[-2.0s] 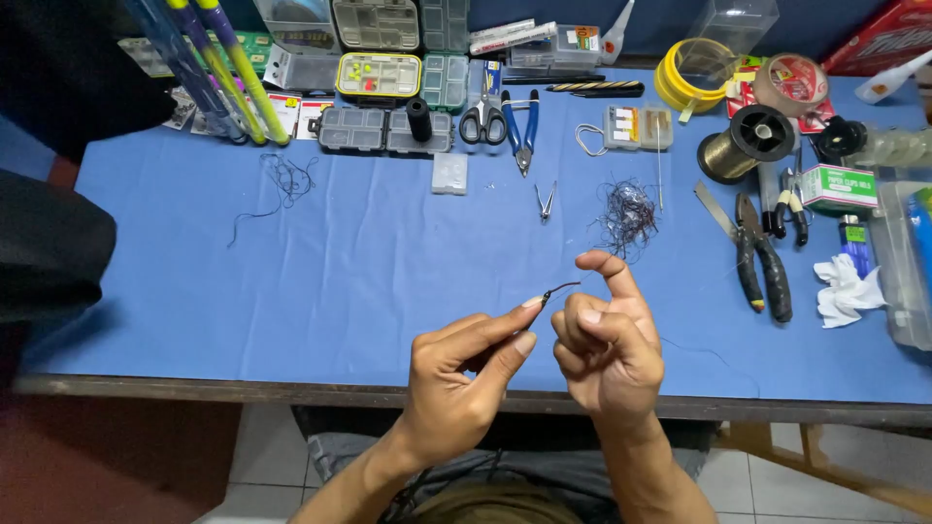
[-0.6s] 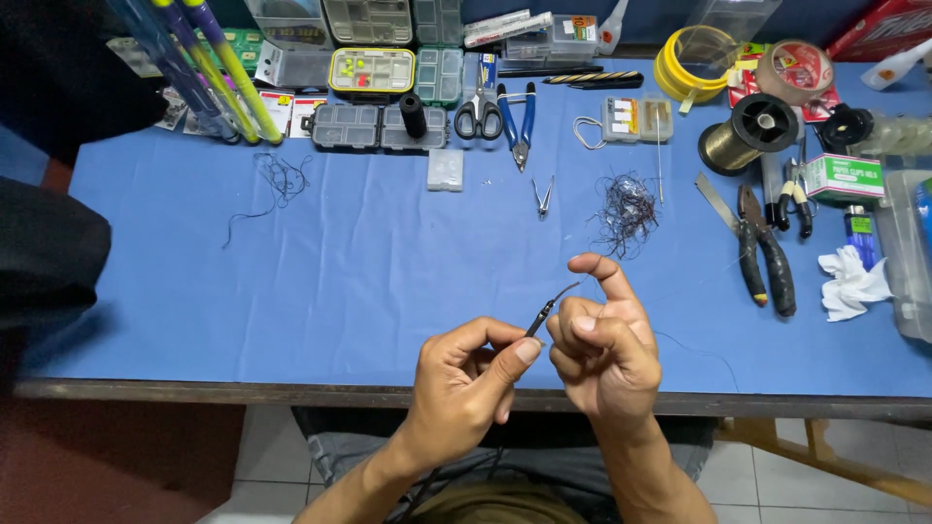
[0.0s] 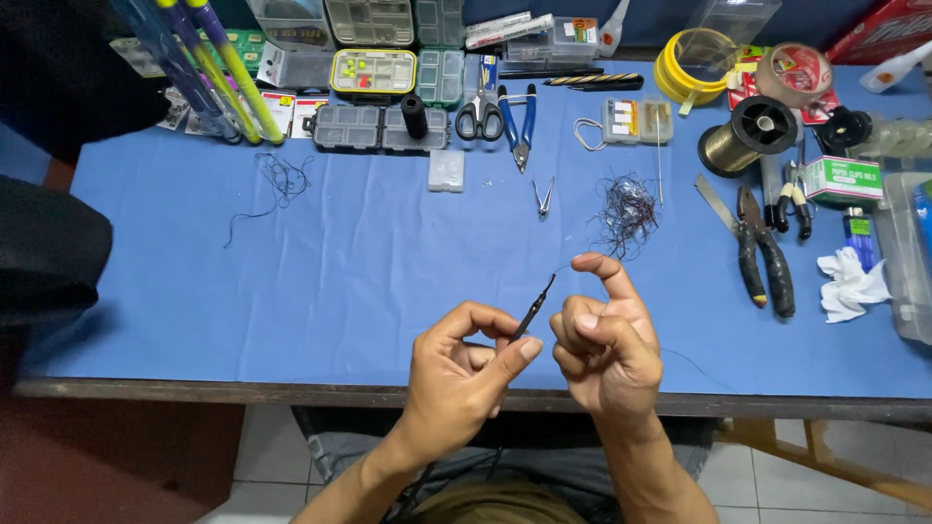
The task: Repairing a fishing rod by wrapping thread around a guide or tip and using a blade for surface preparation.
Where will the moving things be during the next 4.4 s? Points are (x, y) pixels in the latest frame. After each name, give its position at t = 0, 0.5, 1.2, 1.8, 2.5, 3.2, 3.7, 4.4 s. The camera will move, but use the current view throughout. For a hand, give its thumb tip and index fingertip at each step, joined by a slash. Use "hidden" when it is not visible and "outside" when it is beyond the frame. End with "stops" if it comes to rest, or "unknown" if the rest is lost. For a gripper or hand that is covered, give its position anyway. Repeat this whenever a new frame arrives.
black fishing rod tip section: (529, 316) (534, 316) (545, 305) (540, 295) (534, 292) (500, 268) (471, 258) (479, 265)
thin wrapping thread: (562, 271) (565, 283) (566, 294) (572, 276) (564, 260) (627, 302) (565, 292) (563, 310)
metal nail clipper: hidden hidden hidden (591, 334) (591, 334) (591, 334) (591, 334) (645, 325)
left hand: (531, 346)/(515, 336) (524, 340)/(538, 341) (536, 342)/(537, 305) (526, 332)/(534, 298) (521, 327)/(527, 293) (488, 302)/(491, 272) (460, 293)/(461, 263) (467, 301)/(472, 270)
right hand: (584, 320)/(578, 270) (583, 318)/(578, 267) (583, 315)/(578, 265) (589, 286)/(561, 256) (584, 247)/(581, 260) (751, 337)/(747, 344) (632, 345)/(641, 336) (649, 337)/(646, 312)

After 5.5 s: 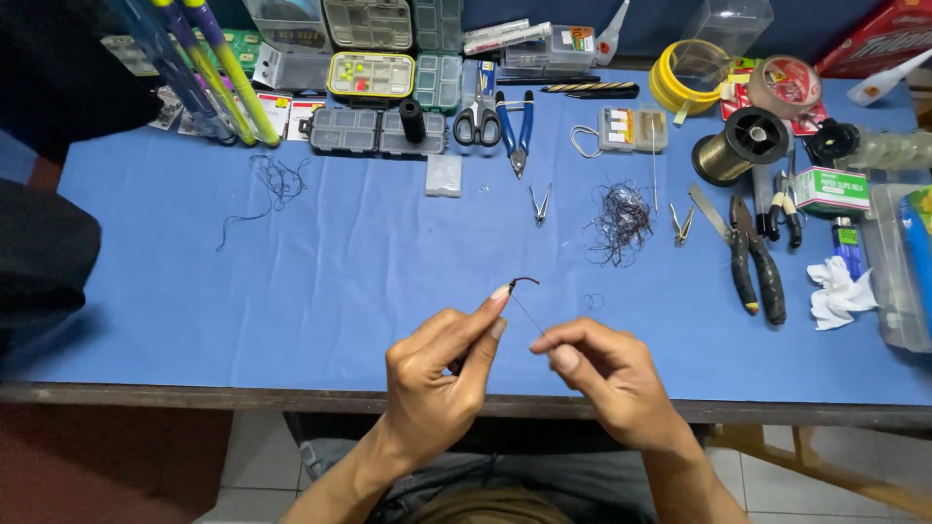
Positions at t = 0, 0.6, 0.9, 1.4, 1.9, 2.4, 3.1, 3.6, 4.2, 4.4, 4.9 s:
black fishing rod tip section: (510, 288) (494, 282) (516, 294) (538, 307) (535, 310) (528, 318) (522, 324) (528, 323) (533, 312) (534, 313) (522, 303)
thin wrapping thread: (533, 322) (563, 352) (584, 361) (571, 370) (563, 329) (563, 331) (570, 333) (570, 331) (568, 328) (568, 329) (536, 322)
left hand: (498, 325)/(502, 291) (485, 317)/(486, 283) (503, 331)/(508, 296) (524, 345)/(531, 312) (526, 345)/(530, 308) (517, 346)/(527, 310) (526, 352)/(510, 342) (528, 349)/(527, 354) (527, 344)/(526, 306) (525, 342)/(528, 304) (509, 338)/(514, 303)
right hand: (559, 349)/(534, 352) (655, 417)/(632, 412) (616, 381)/(608, 317) (596, 320)/(525, 306) (590, 346)/(582, 342) (588, 346)/(587, 344) (602, 349)/(603, 346) (599, 347)/(598, 345) (597, 345)/(596, 340) (596, 345)/(594, 340) (621, 318)/(554, 295)

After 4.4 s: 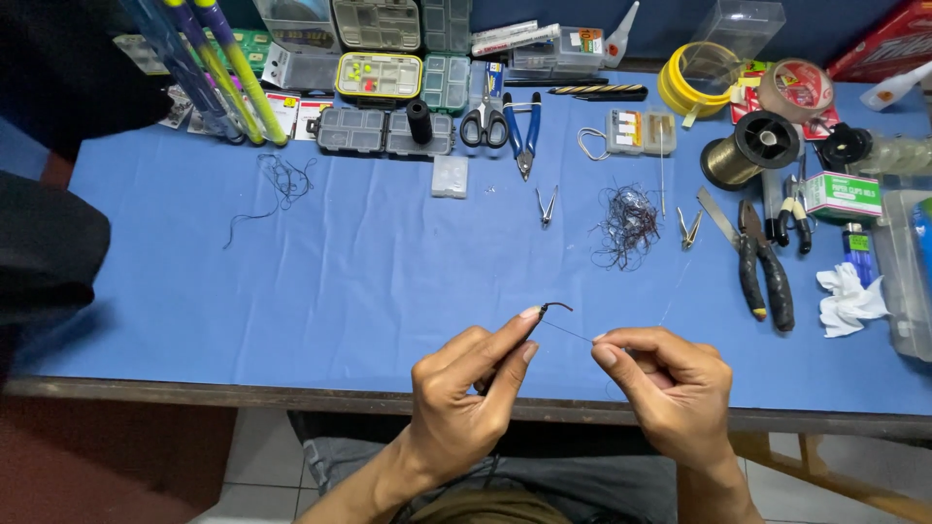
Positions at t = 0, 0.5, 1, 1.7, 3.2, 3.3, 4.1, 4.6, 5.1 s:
black fishing rod tip section: (537, 317) (526, 307) (527, 312) (525, 311) (532, 333) stops
thin wrapping thread: (572, 333) (539, 326) (533, 329) (533, 325) (564, 322) (564, 322) (557, 341) stops
left hand: (529, 347)/(531, 309) (512, 342)/(518, 307) (514, 347)/(520, 312) (512, 343)/(518, 309) (516, 358)/(535, 323) (525, 362)/(529, 325) (532, 364)/(527, 369) stops
right hand: (600, 350)/(598, 346) (625, 325)/(559, 300) (528, 337)/(514, 323) (568, 315)/(524, 302) (593, 345)/(593, 288) (594, 344)/(593, 287) (570, 350)/(553, 331) (577, 353)/(558, 321) (575, 346)/(559, 318)

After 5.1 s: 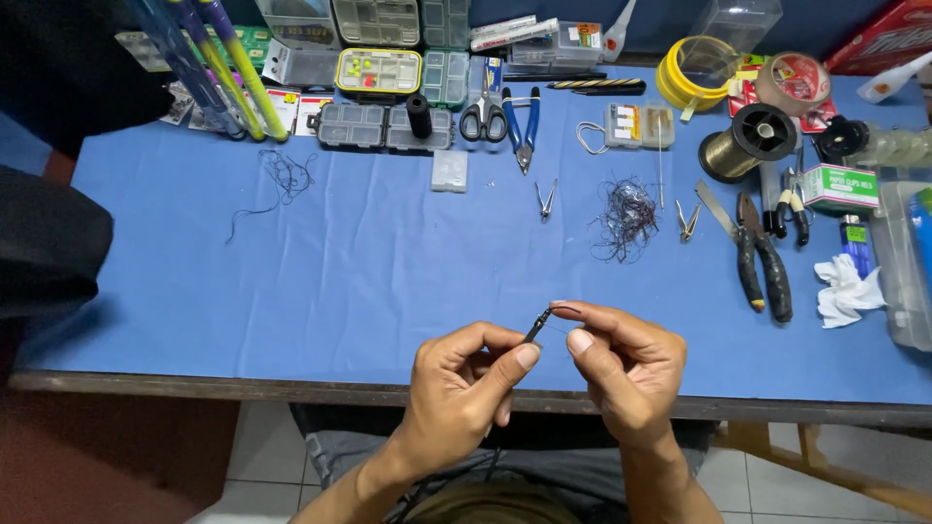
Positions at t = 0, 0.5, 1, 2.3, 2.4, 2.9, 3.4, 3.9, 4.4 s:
black fishing rod tip section: (536, 326) (530, 329) (533, 324) (519, 307) (521, 308) (526, 311) (535, 304) stops
thin wrapping thread: (559, 329) (560, 329) (558, 327) (593, 367) (590, 374) (589, 379) (563, 365) stops
metal nail clipper: (687, 223) (687, 223) (687, 223) (687, 223) (687, 223) (696, 206) (608, 345) (586, 325) (583, 331)
left hand: (532, 353)/(528, 359) (533, 358)/(530, 338) (523, 347)/(543, 337) (536, 321)/(537, 317) (538, 323)/(539, 319) (547, 323)/(548, 317) (550, 311)/(549, 318) (556, 313)/(561, 314) (553, 317)/(558, 317)
right hand: (575, 334)/(559, 308) (578, 335)/(560, 306) (573, 332)/(558, 303) (697, 208)/(706, 213) (696, 212)/(705, 208) (686, 206)/(692, 213) (603, 365)/(640, 314) (576, 350)/(619, 320) (570, 360)/(618, 332)

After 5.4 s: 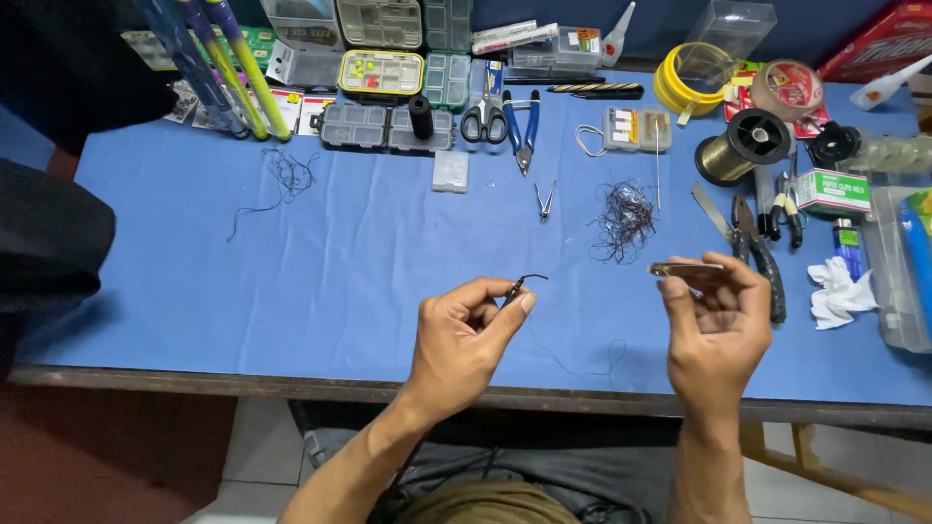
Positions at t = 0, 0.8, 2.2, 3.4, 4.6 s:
black fishing rod tip section: (513, 293) (491, 293) (494, 301) (539, 292) (523, 318)
thin wrapping thread: (580, 371) (529, 339) (568, 374) (574, 315) (567, 324)
metal nail clipper: (687, 271) (698, 314) stops
left hand: (528, 300)/(530, 307) (509, 305)/(512, 301) (512, 310)/(515, 314) (562, 300)/(560, 308) (550, 327)/(542, 329)
right hand: (672, 280)/(709, 258) (539, 325)/(528, 317) (802, 218)/(850, 156) (587, 317)/(576, 318) (585, 332)/(578, 333)

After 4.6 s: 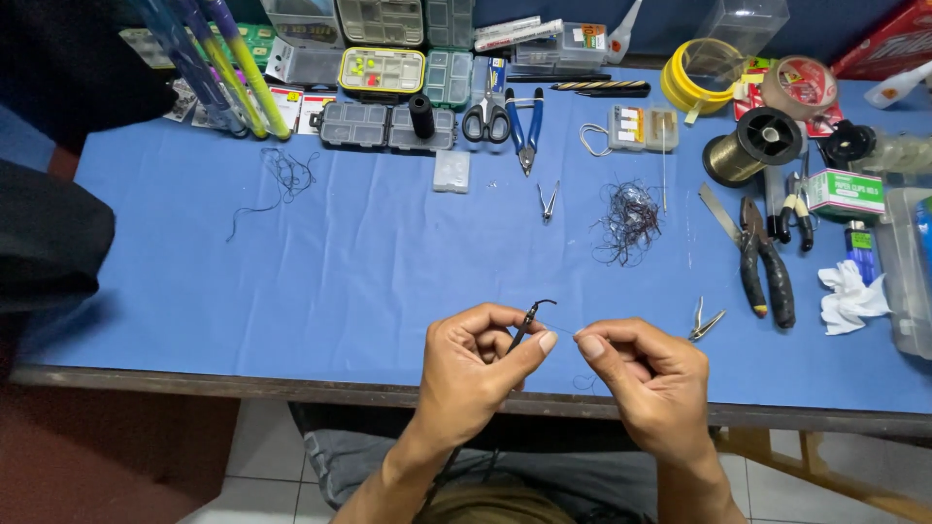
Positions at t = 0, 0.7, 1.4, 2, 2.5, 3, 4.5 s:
thin wrapping thread: (568, 332) (569, 326) (571, 326) (571, 323) (570, 323) (567, 324) (557, 314)
left hand: (550, 335)/(541, 337) (531, 332)/(515, 337) (534, 341)/(513, 332) (513, 327)/(532, 334) (516, 330)/(539, 333) (520, 331)/(545, 339) (532, 333)/(511, 334)
right hand: (587, 340)/(579, 342) (601, 340)/(593, 339) (608, 340)/(600, 341) (610, 337)/(601, 336) (603, 336)/(594, 338) (594, 336)/(587, 337) (577, 320)/(568, 325)

